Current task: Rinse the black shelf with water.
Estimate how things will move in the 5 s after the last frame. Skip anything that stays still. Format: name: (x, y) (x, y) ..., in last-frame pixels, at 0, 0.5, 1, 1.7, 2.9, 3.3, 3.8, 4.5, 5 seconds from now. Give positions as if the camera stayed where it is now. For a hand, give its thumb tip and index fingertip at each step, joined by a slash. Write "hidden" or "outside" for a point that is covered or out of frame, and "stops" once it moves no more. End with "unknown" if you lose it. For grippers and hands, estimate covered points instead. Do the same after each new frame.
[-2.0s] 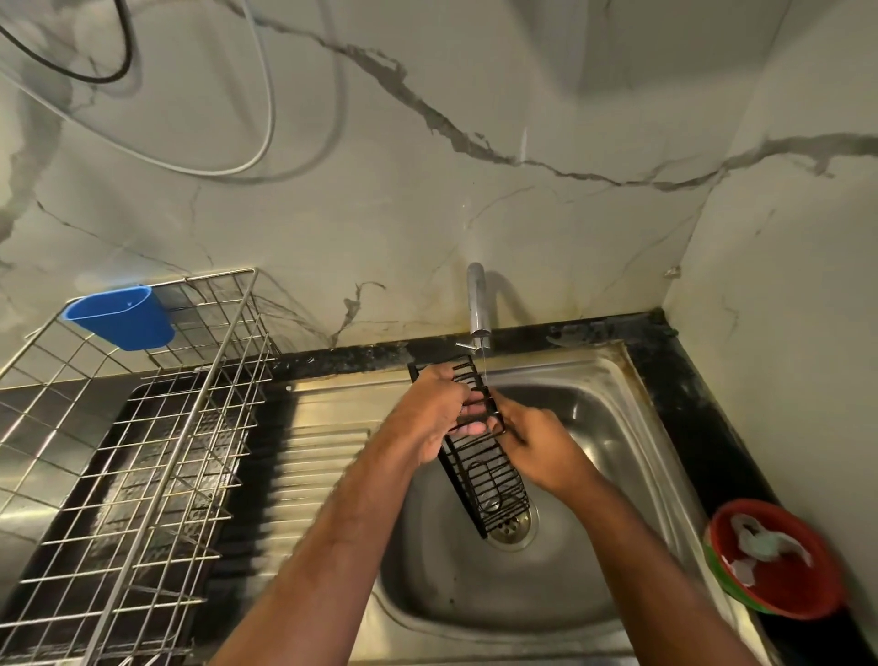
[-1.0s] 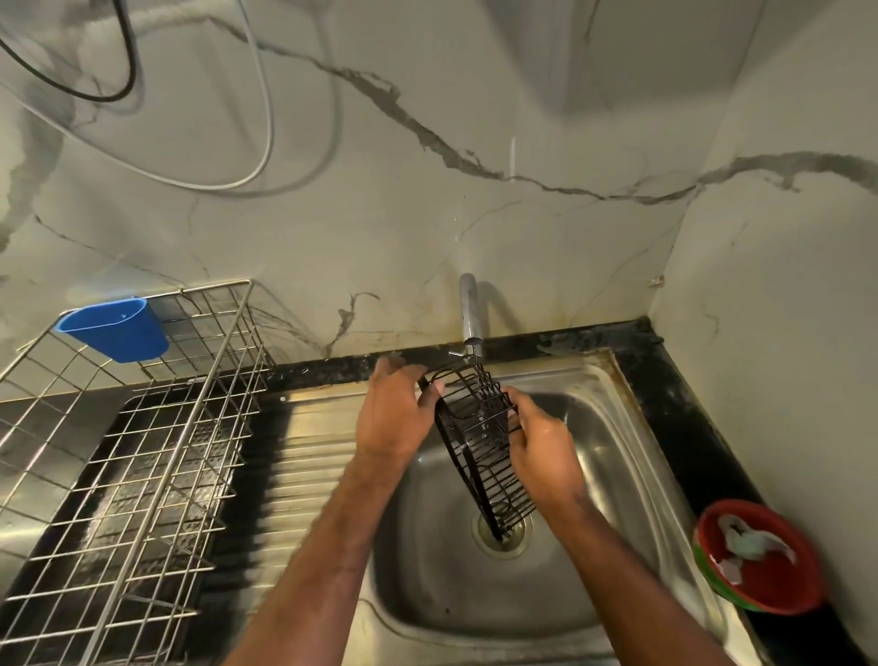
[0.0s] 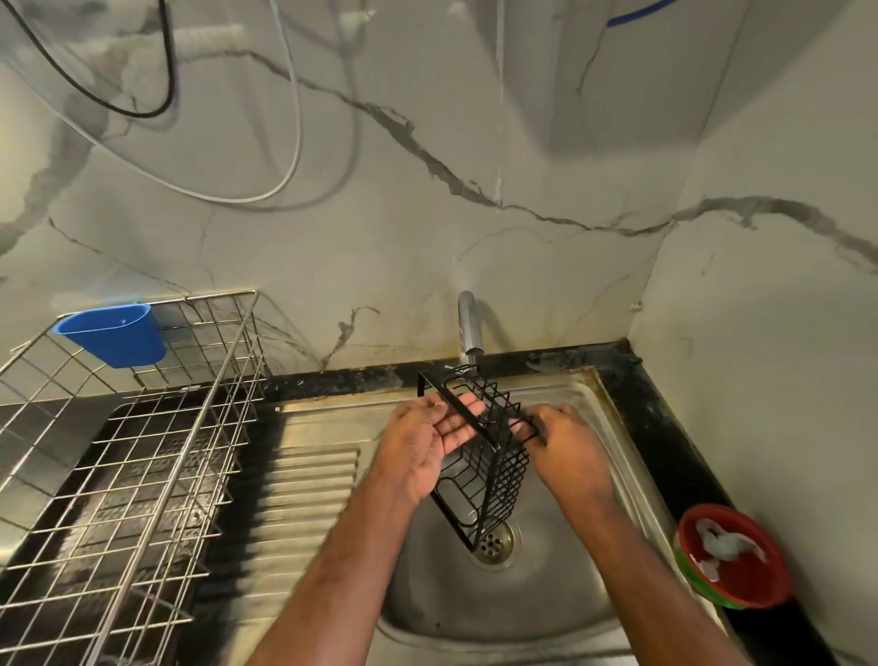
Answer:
black wire shelf basket: (477, 456) (478, 453) (477, 449) (466, 438) (452, 435) (444, 431) (453, 432) (534, 433) (509, 438)
left hand: (445, 407)/(461, 397) (458, 402)/(464, 392) (459, 405)/(465, 390) (445, 405)/(453, 394) (421, 432)/(435, 414) (411, 431)/(431, 409) (419, 431)/(424, 424) (490, 418)/(510, 414) (467, 420)/(487, 419)
right hand: (516, 425)/(524, 414) (518, 441)/(513, 420) (509, 409)/(532, 383) (477, 429)/(513, 378) (487, 409)/(482, 395) (479, 407)/(473, 385) (490, 408)/(480, 385) (566, 432)/(568, 411) (545, 438)/(548, 415)

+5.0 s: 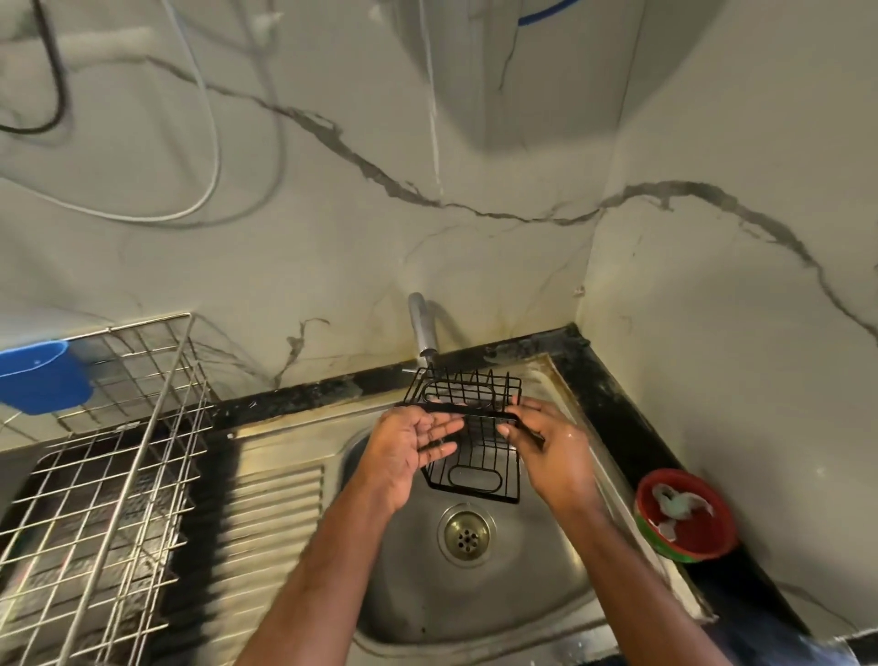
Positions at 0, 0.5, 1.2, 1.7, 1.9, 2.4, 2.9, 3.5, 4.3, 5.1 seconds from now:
black wire shelf basket: (471, 434) (426, 436) (420, 487) (449, 492) (449, 474) (449, 459) (476, 446) (397, 457) (435, 477) (448, 442)
left hand: (427, 421)/(447, 418) (384, 423)/(401, 432) (386, 458)/(402, 451) (400, 470)/(372, 491) (401, 493)/(391, 472) (390, 478)/(397, 473) (424, 475)/(431, 473) (340, 471)/(336, 457) (400, 462)/(404, 443) (415, 456)/(436, 423)
right hand: (505, 429)/(506, 406) (469, 426)/(466, 405) (461, 453)/(455, 430) (497, 408)/(492, 402) (515, 400)/(510, 399) (487, 407)/(498, 393) (502, 394)/(516, 368) (452, 408)/(457, 398) (446, 361)/(434, 369) (431, 375)/(423, 374)

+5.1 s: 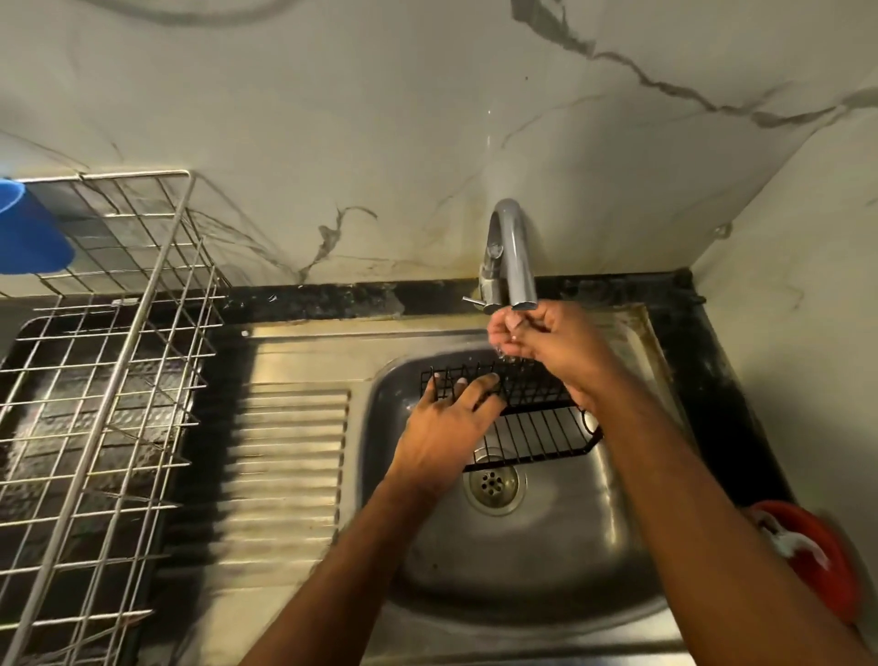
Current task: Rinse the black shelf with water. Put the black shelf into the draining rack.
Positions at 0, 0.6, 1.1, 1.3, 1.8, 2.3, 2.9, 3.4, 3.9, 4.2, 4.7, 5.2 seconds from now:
black wire shelf basket: (513, 412) (515, 393) (499, 417) (503, 439) (523, 448) (539, 464) (527, 442) (513, 460) (313, 426) outside outside outside
left hand: (468, 419)/(501, 383) (467, 417)/(495, 385) (437, 423)/(484, 390) (431, 454)/(490, 410) (455, 510)/(432, 455) (445, 504)/(438, 463) (431, 500)/(407, 432) (403, 517)/(400, 472) (171, 502)/(131, 428) outside outside outside
right hand: (510, 324)/(497, 318) (482, 289)/(476, 297) (553, 338)/(547, 356) (581, 382)/(585, 416) (605, 440)/(628, 450) (629, 489)/(646, 488) (613, 490)/(630, 480) (676, 472)/(625, 461) (502, 459)/(497, 461) outside/(101, 479) outside (63, 371)/(106, 356)

